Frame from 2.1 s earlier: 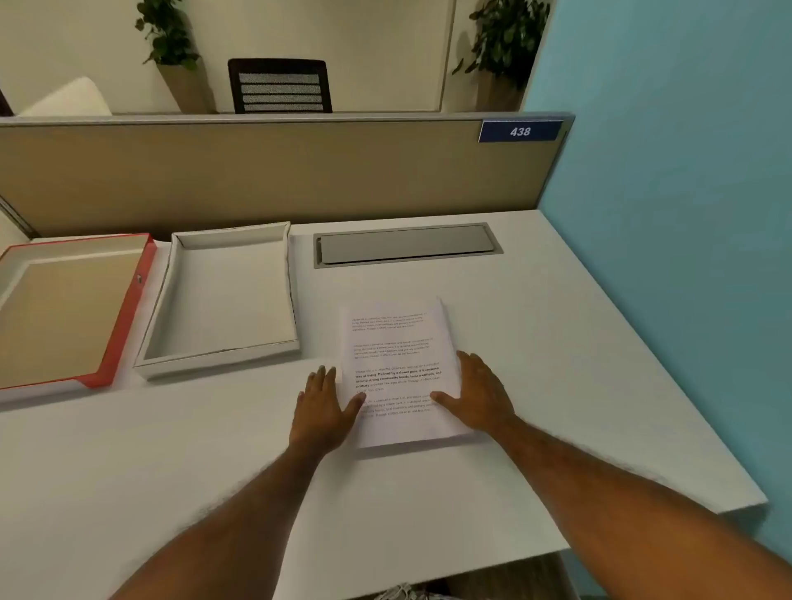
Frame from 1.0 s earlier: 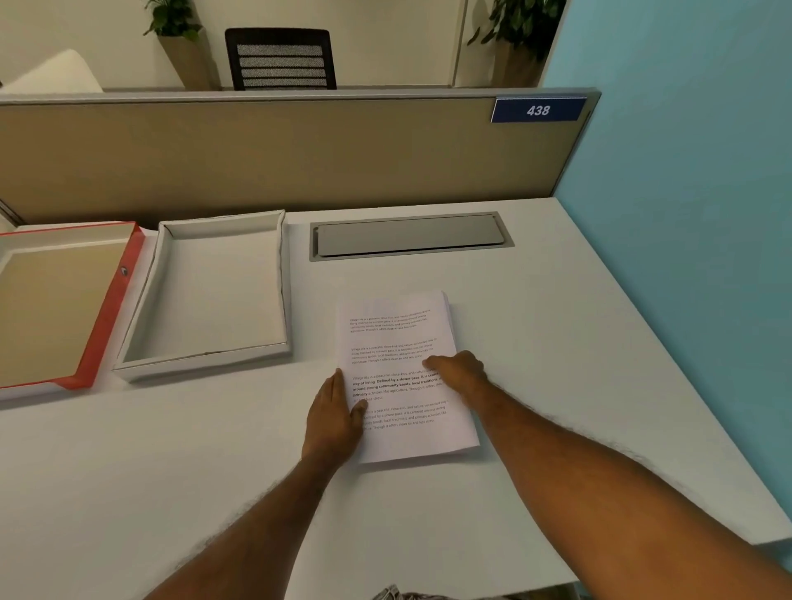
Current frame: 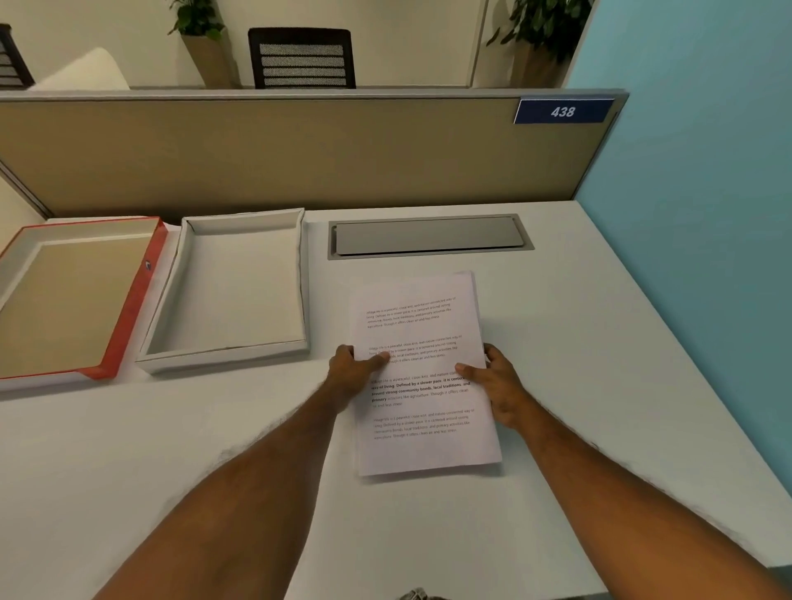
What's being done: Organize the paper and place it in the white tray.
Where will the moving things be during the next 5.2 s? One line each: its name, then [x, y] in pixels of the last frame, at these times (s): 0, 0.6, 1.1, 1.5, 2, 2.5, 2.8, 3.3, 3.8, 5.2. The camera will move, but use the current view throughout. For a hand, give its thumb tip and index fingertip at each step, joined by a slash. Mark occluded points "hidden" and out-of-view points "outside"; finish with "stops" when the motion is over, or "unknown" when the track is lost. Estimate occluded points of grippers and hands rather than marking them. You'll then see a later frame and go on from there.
stack of printed white paper: [421, 371] [421, 327] [406, 350] [410, 356] [412, 355] [417, 355] [411, 342] [342, 310] [256, 309] [232, 281]
left hand: [388, 353]/[360, 353] [382, 319]/[366, 299] [357, 303]/[345, 288] [325, 269]/[354, 267] [352, 332]/[351, 317] [357, 359]/[350, 347] [348, 365]/[349, 358] [276, 324]/[275, 333] [191, 307]/[193, 321] [192, 298]/[186, 297]
right hand: [453, 372]/[461, 351] [459, 315]/[476, 297] [460, 293]/[471, 283] [496, 254]/[484, 274] [457, 325]/[474, 302] [459, 348]/[476, 323] [460, 356]/[462, 340] [397, 307]/[403, 308] [302, 298]/[310, 306] [254, 290]/[266, 282]

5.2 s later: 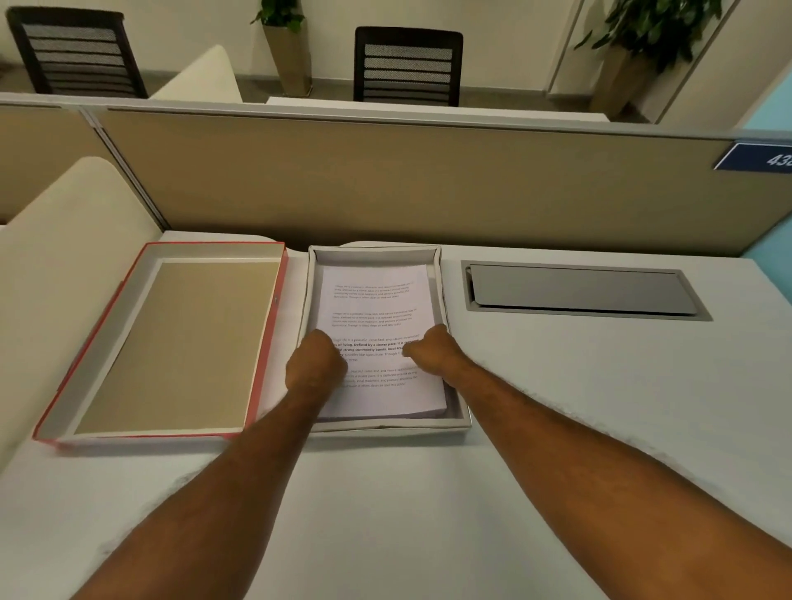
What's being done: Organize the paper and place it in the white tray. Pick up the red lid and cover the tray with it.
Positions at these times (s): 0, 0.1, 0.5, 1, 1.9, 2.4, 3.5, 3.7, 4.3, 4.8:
red box lid: [186, 338] [186, 338] [186, 338] [186, 338] [188, 338] [176, 329] [300, 252] [331, 287] [368, 304] [371, 301]
left hand: [334, 354]/[327, 351] [345, 354]/[332, 345] [344, 385]/[316, 353] [242, 446]/[187, 400] [124, 422]/[26, 418] [122, 398]/[91, 409] [296, 387]/[243, 334] [242, 374]/[224, 360] [285, 377]/[287, 367] [288, 356]/[286, 344]
right hand: [405, 353]/[411, 339] [403, 356]/[411, 338] [381, 395]/[398, 355] [282, 449]/[308, 378] [200, 436]/[239, 377] [197, 429]/[230, 376] [260, 261]/[323, 219] [363, 276]/[392, 255] [454, 336]/[450, 326] [443, 356]/[447, 340]

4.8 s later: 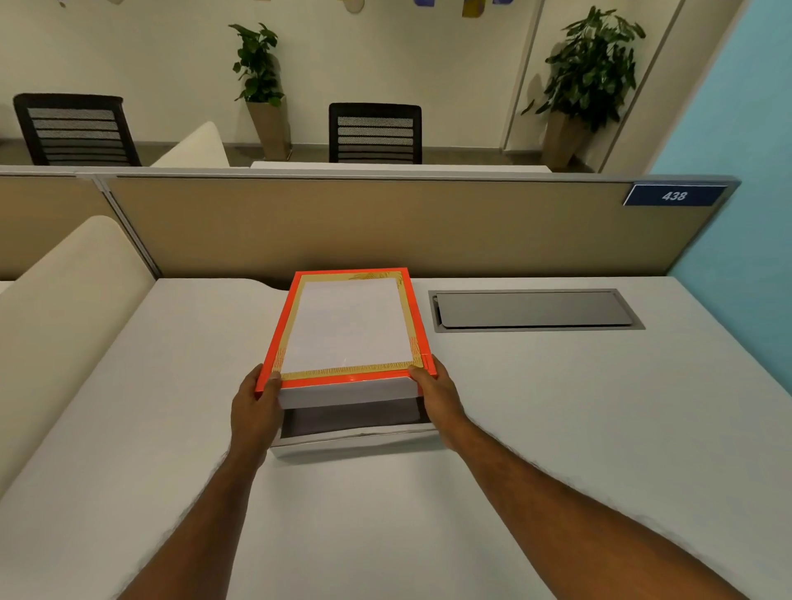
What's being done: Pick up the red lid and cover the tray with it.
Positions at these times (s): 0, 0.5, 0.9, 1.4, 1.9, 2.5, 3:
red box lid: [349, 327] [353, 339] [354, 353] stops
left hand: [276, 371]/[273, 364] [285, 397]/[278, 385] [285, 420]/[277, 404] [293, 427]/[270, 407] [315, 353]/[293, 334] [324, 341]/[304, 318] [327, 382]/[307, 355]
right hand: [411, 364]/[415, 353] [421, 386]/[423, 367] [425, 407]/[428, 387] [421, 413]/[438, 389] [386, 325]/[399, 311] [383, 328]/[396, 307] [391, 386]/[401, 357]

